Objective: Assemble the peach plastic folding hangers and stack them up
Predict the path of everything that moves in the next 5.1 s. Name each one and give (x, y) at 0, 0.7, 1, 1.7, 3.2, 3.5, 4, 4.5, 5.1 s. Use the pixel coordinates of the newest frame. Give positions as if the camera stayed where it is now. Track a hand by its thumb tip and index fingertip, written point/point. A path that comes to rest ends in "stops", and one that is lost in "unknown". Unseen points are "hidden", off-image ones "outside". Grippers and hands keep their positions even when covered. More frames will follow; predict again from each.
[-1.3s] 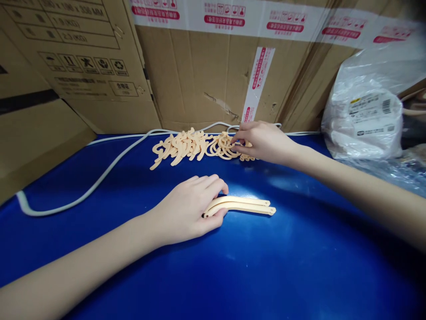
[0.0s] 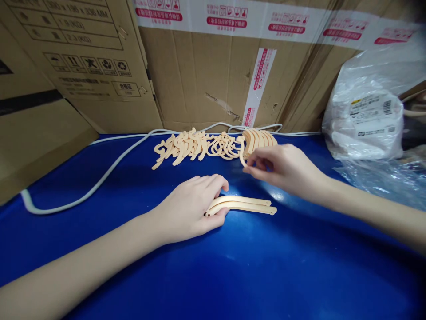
peach hanger hook: (242, 155) (246, 178) (244, 180) (243, 182) (244, 188) stops
peach notched hanger end piece: hidden hidden hidden hidden hidden hidden (162, 144) (198, 143) (209, 179)
left hand: (225, 206)/(223, 201) (222, 212)/(218, 207) (221, 213)/(219, 208) (221, 215)/(218, 209) (166, 149)/(154, 156) (170, 160)/(151, 163) (169, 152)/(153, 159) (187, 162)/(181, 165) (192, 178)/(186, 184)
right hand: (246, 169)/(250, 171) (248, 189)/(256, 190) (252, 188)/(254, 193) (253, 191)/(251, 195) (260, 179)/(252, 177) stops

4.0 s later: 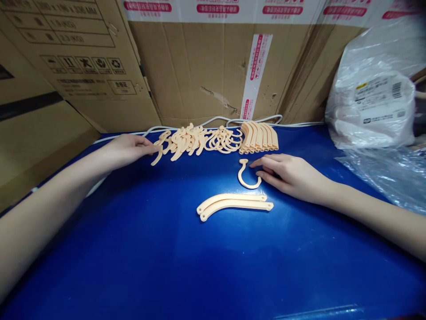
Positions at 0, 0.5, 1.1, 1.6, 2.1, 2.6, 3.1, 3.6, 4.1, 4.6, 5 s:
peach notched hanger end piece: (160, 140) (195, 138) (207, 173) (206, 168) stops
peach notched hanger end piece: (159, 154) (159, 154) (159, 154) (159, 154) (159, 154) (159, 152) (152, 143) (210, 171) (205, 171) (210, 170) (210, 170)
left hand: (168, 148)/(153, 156) (185, 157)/(179, 160) (191, 173)/(186, 179) (191, 170)/(182, 175) (194, 171)/(189, 173) (161, 159)/(140, 162) (153, 155)/(139, 161) (192, 175)/(184, 180) (188, 171)/(185, 173) (202, 177)/(208, 175) (202, 177)/(211, 173)

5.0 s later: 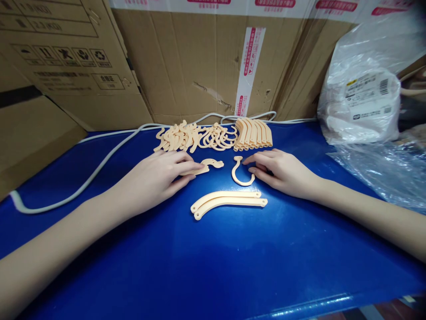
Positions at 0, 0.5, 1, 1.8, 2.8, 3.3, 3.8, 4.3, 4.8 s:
peach curved hanger arm: (230, 201) (230, 201) (230, 201) (224, 195) (232, 207) (237, 186) (191, 175) (198, 178) (203, 181)
peach hanger hook: (237, 179) (237, 179) (237, 179) (237, 179) (237, 179) (230, 136) (233, 143) (227, 148) (230, 147)
left hand: (195, 175)/(205, 171) (196, 174)/(203, 167) (205, 180)/(213, 173) (215, 194)/(210, 197) (218, 210)/(208, 210) (215, 186)/(208, 187) (192, 146)/(197, 155) (217, 188)/(198, 194) (209, 185)/(203, 194)
right hand: (252, 169)/(244, 168) (252, 170)/(244, 167) (251, 170)/(243, 166) (252, 170)/(244, 168) (241, 164)/(242, 168) (226, 161)/(233, 162) (224, 169)/(229, 168) (230, 161)/(236, 172) (232, 162)/(235, 169)

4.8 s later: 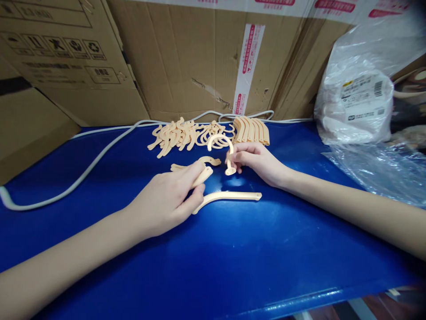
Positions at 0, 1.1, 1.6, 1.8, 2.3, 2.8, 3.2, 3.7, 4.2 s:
peach curved hanger arm: (200, 179) (204, 175) (207, 178) (208, 178) (210, 178) (212, 181) stops
left hand: (205, 182)/(199, 191) (204, 181)/(207, 183) (207, 183)/(211, 182) (208, 183)/(214, 179) (208, 184)/(217, 177) (211, 188)/(217, 179) stops
right hand: (228, 159)/(231, 167) (223, 154)/(225, 150) (223, 155)/(221, 148) (223, 156)/(219, 147) (222, 156)/(219, 148) (222, 160)/(221, 151) (222, 168)/(224, 153) (222, 162)/(224, 153) (221, 163)/(222, 149)

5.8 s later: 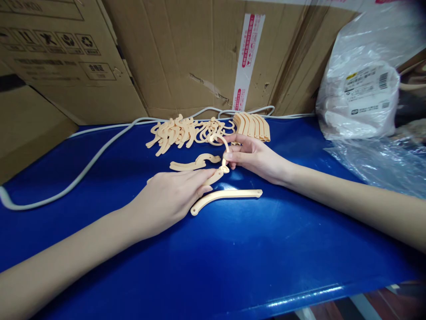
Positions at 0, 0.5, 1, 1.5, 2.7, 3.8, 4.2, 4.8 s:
peach curved hanger arm: (211, 179) (211, 179) (211, 179) (190, 187) (170, 199) (169, 209) (171, 207) (173, 204)
peach curved hanger arm: (226, 194) (226, 194) (226, 194) (226, 194) (223, 180) (215, 183) stops
peach hanger hook: (224, 145) (225, 145) (224, 145) (221, 145) (202, 149) (203, 150) (208, 151) (209, 154)
left hand: (210, 185)/(220, 173) (210, 184)/(219, 175) (210, 184)/(212, 180) (207, 181)/(214, 173) (209, 168)/(207, 168) (209, 176)/(202, 178) (214, 183)/(205, 180) (214, 183)/(207, 187)
right hand: (221, 158)/(221, 143) (222, 160)/(224, 143) (219, 160)/(219, 143) (215, 167)/(215, 151) (214, 187)/(223, 186) (216, 190)/(214, 183) (216, 189)/(215, 185) (215, 188)/(222, 188)

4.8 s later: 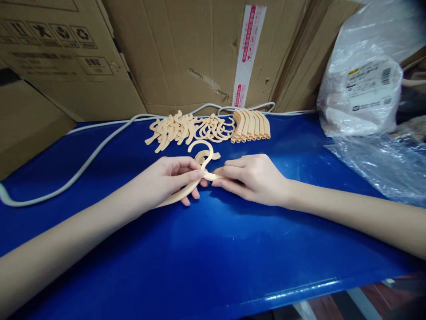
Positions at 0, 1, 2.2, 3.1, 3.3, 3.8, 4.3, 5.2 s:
peach curved hanger arm: (172, 199) (135, 179) (136, 178) (219, 188) (227, 179) (229, 173) stops
peach curved hanger arm: (214, 178) (231, 164) (220, 154) (226, 145) (229, 145) (232, 144) (231, 145) (228, 152)
peach hanger hook: (208, 148) (218, 153) (212, 150) (223, 157) (227, 155) (230, 155) (231, 155) (230, 160)
peach notched hanger end piece: (200, 157) (200, 157) (200, 157) (200, 157) (200, 157) (200, 157) (199, 162) (191, 163)
left hand: (213, 177)/(206, 182) (202, 181)/(198, 174) (204, 180)/(205, 168) (209, 195)/(204, 192) (207, 184)/(202, 181) (204, 172)/(205, 157) (202, 172)/(202, 164) (191, 167)/(189, 164)
right hand: (215, 182)/(222, 184) (208, 186)/(218, 151) (214, 179)/(208, 168) (239, 158)/(226, 155) (241, 155)/(227, 140) (238, 152)/(224, 142) (237, 151)/(226, 144) (231, 153)/(223, 150)

